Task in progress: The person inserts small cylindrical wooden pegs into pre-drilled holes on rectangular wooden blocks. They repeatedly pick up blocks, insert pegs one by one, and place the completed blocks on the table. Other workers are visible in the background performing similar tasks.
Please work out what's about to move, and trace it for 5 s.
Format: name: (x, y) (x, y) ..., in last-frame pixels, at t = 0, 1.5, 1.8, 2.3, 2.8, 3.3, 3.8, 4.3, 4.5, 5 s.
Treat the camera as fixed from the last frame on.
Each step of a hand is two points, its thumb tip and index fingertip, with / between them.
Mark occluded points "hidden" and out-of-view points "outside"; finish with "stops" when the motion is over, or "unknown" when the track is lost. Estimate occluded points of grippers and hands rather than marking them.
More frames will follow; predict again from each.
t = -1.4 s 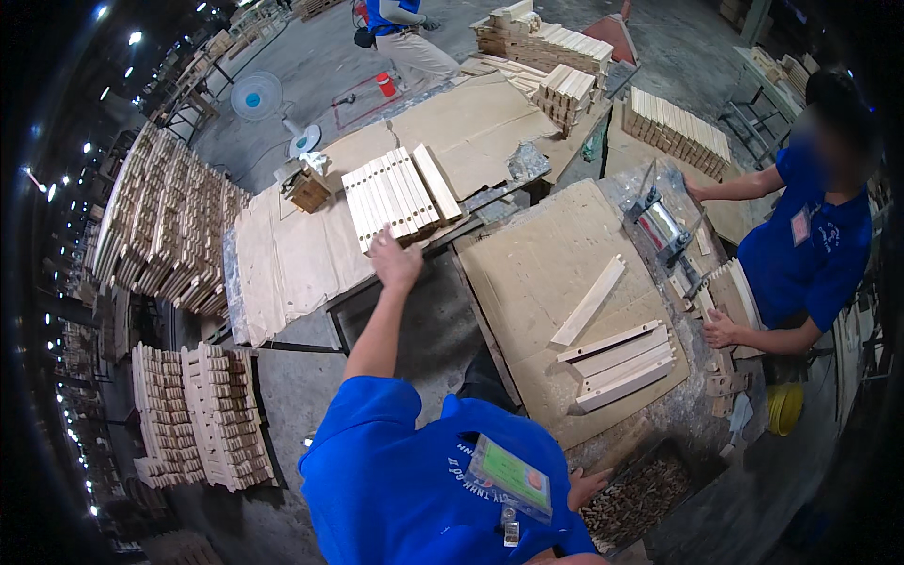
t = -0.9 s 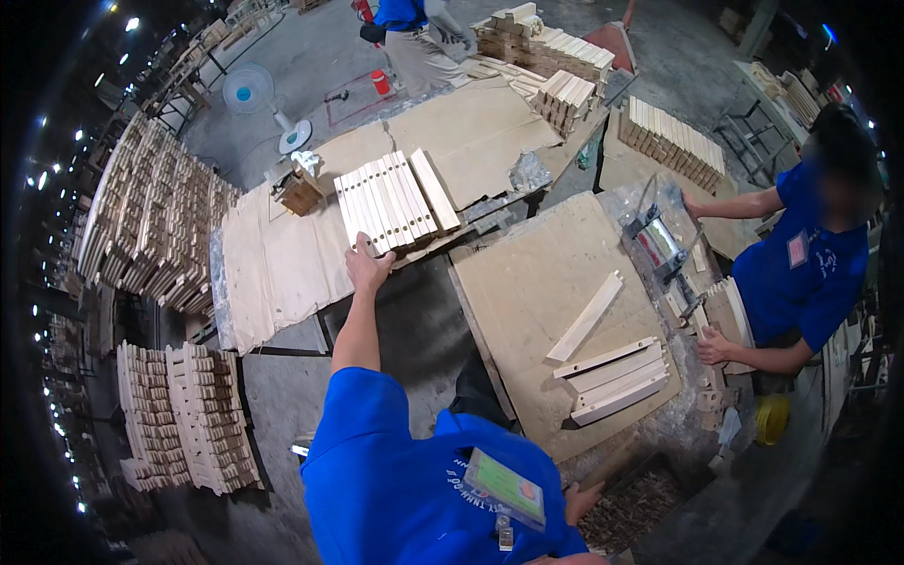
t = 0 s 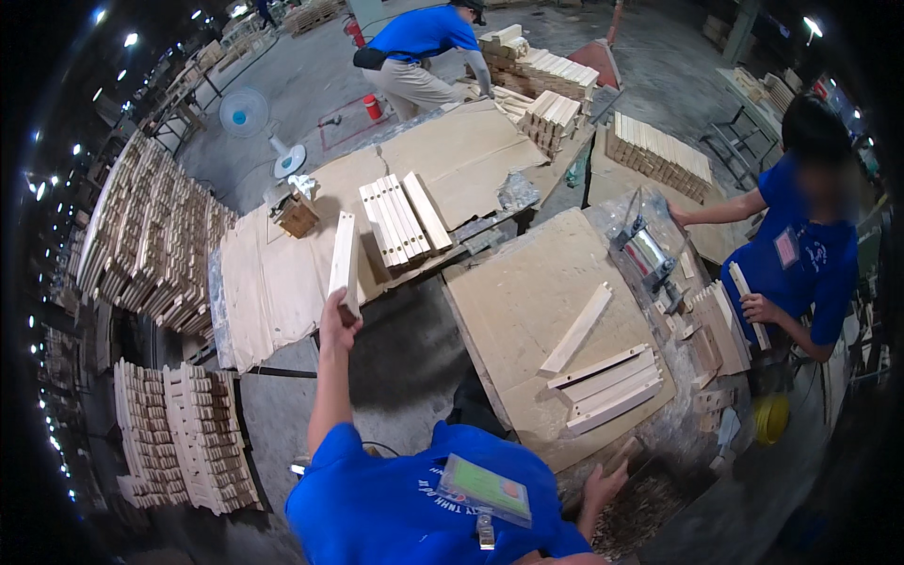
bundle of drilled wooden blocks: (343, 263) (610, 431) (599, 449) (589, 448) (597, 455) (599, 469) (597, 465) (599, 461) (598, 459) (603, 466)
small wooden pegs: hidden hidden hidden hidden (636, 510) (619, 456) (617, 450) hidden hidden hidden
small wooden pegs: hidden hidden hidden hidden hidden hidden hidden hidden (645, 477) (625, 457)
left hand: (343, 285)/(348, 290) (584, 465)/(628, 405) (567, 478)/(611, 427) (556, 470)/(599, 424) (563, 480)/(603, 430) (565, 488)/(607, 453) (566, 484)/(606, 444) (566, 483)/(608, 439) (564, 480)/(609, 435) (571, 486)/(608, 446)
right hand: (599, 466)/(630, 456) (566, 428)/(618, 415) (552, 446)/(603, 432) (631, 516)/(635, 520) (635, 507)/(637, 505) (618, 461)/(622, 461) (623, 454)/(627, 449) (632, 496)/(636, 493) (641, 481)/(645, 478) (625, 465)/(628, 461)

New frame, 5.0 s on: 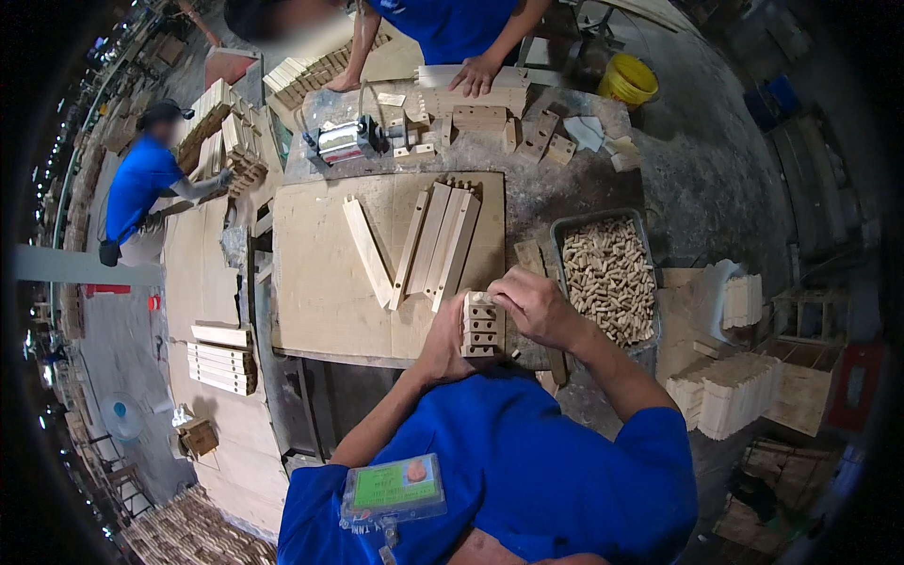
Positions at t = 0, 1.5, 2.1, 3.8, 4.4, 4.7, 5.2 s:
bundle of drilled wooden blocks: (482, 325) (472, 314) (472, 300) (439, 305) (457, 313) (462, 316) (472, 315)
long dark wooden striking stick: (540, 291) (506, 297) (502, 274) (527, 306) (526, 321) stops
left hand: (499, 357)/(479, 298) (494, 344)/(462, 279) (493, 339)/(461, 268) (469, 332)/(443, 291) (482, 340)/(460, 293) (485, 342)/(465, 296) (492, 344)/(475, 294)
right hand: (499, 299)/(497, 293) (550, 353)/(555, 306) (500, 317)/(505, 295) (522, 337)/(539, 320) (582, 283)/(589, 276) (600, 279)/(600, 278) (525, 287)/(525, 285)

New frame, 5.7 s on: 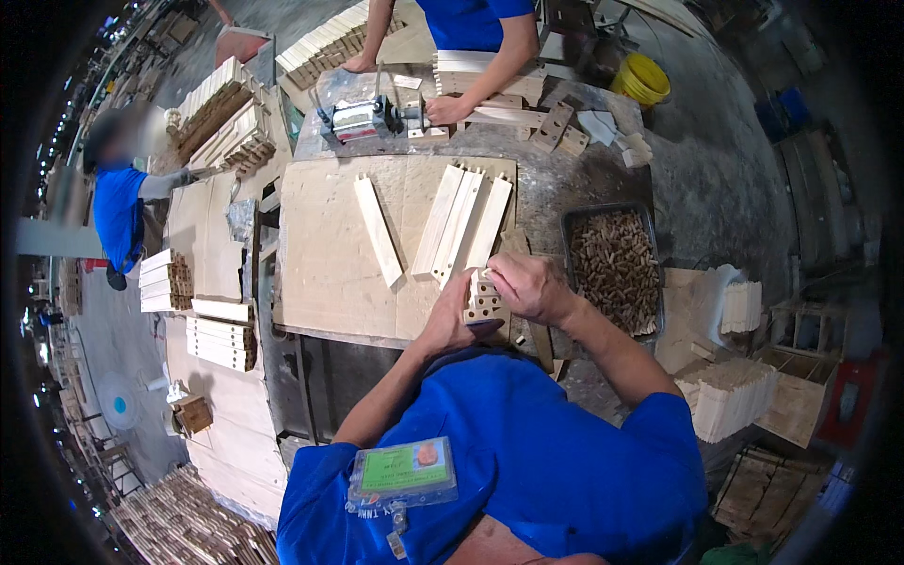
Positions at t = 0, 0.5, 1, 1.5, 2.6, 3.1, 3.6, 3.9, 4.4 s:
bundle of drilled wooden blocks: (483, 299) (480, 292) (476, 293) (475, 294) (448, 296) (445, 297) (445, 293) (452, 286) (454, 294)
long dark wooden striking stick: (534, 319) (534, 319) (534, 319) (534, 319) (533, 281) (484, 279) (478, 273) (473, 255) (454, 255)
small wooden pegs: (486, 273) (514, 261) (517, 266) (479, 270) hidden hidden hidden hidden hidden
left hand: (498, 323)/(485, 271) (496, 319)/(479, 270) (493, 320)/(476, 269) (492, 321)/(476, 271) (471, 322)/(449, 270) (471, 318)/(445, 268) (467, 317)/(441, 269) (472, 315)/(449, 262) (471, 309)/(466, 269)
right hand: (492, 276)/(495, 268) (513, 266)/(506, 250) (512, 273)/(512, 267) (494, 273)/(491, 266) (530, 321)/(551, 299) (539, 338)/(547, 279) (519, 335)/(523, 285) (482, 315)/(487, 283) (470, 319)/(478, 281)

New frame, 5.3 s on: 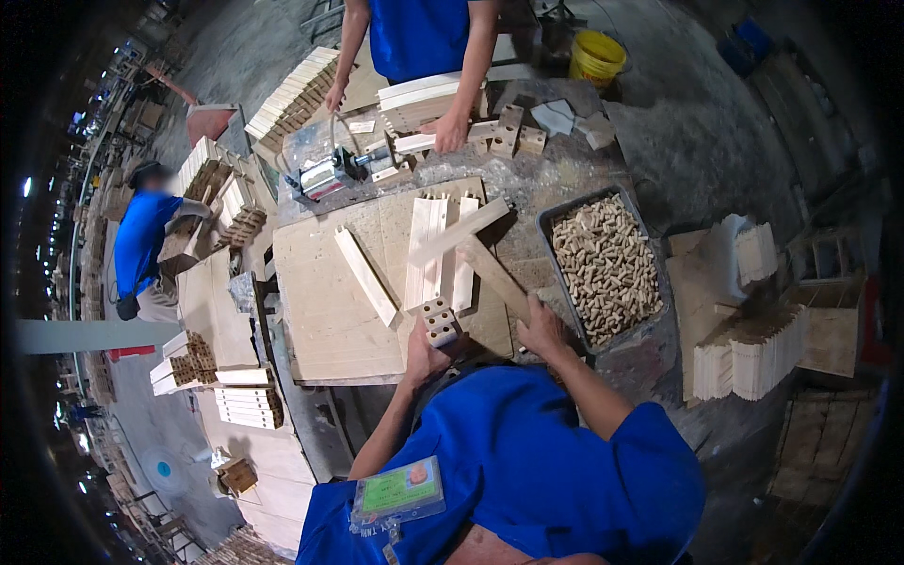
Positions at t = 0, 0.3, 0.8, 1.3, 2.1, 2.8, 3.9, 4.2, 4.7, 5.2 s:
bundle of drilled wooden blocks: (439, 322) (437, 321) (457, 317) (462, 316) (472, 319) (467, 317) (475, 319) (476, 318) (458, 312) (462, 311)
long dark wooden striking stick: (504, 288) (532, 301) (536, 328) (536, 328) (536, 328) (536, 328) (536, 328) (536, 328) (536, 300) (493, 292)
small wooden pegs: hidden hidden hidden (601, 274) (459, 303) (480, 287) (462, 306) (468, 304) hidden hidden
left hand: (464, 334)/(446, 312) (468, 337)/(449, 315) (479, 333)/(470, 308) (474, 326)/(466, 303) (487, 336)/(473, 309) (485, 334)/(468, 307) (488, 338)/(470, 304) (487, 338)/(472, 306) (477, 326)/(455, 296) (479, 326)/(457, 290)
right hand: (520, 324)/(532, 302) (534, 335)/(548, 313) (577, 271)/(585, 261) (606, 257)/(603, 259) (465, 304)/(466, 296) (479, 295)/(475, 287) (481, 307)/(478, 301) (479, 303)/(476, 295) (537, 329)/(551, 307) (534, 338)/(535, 289)

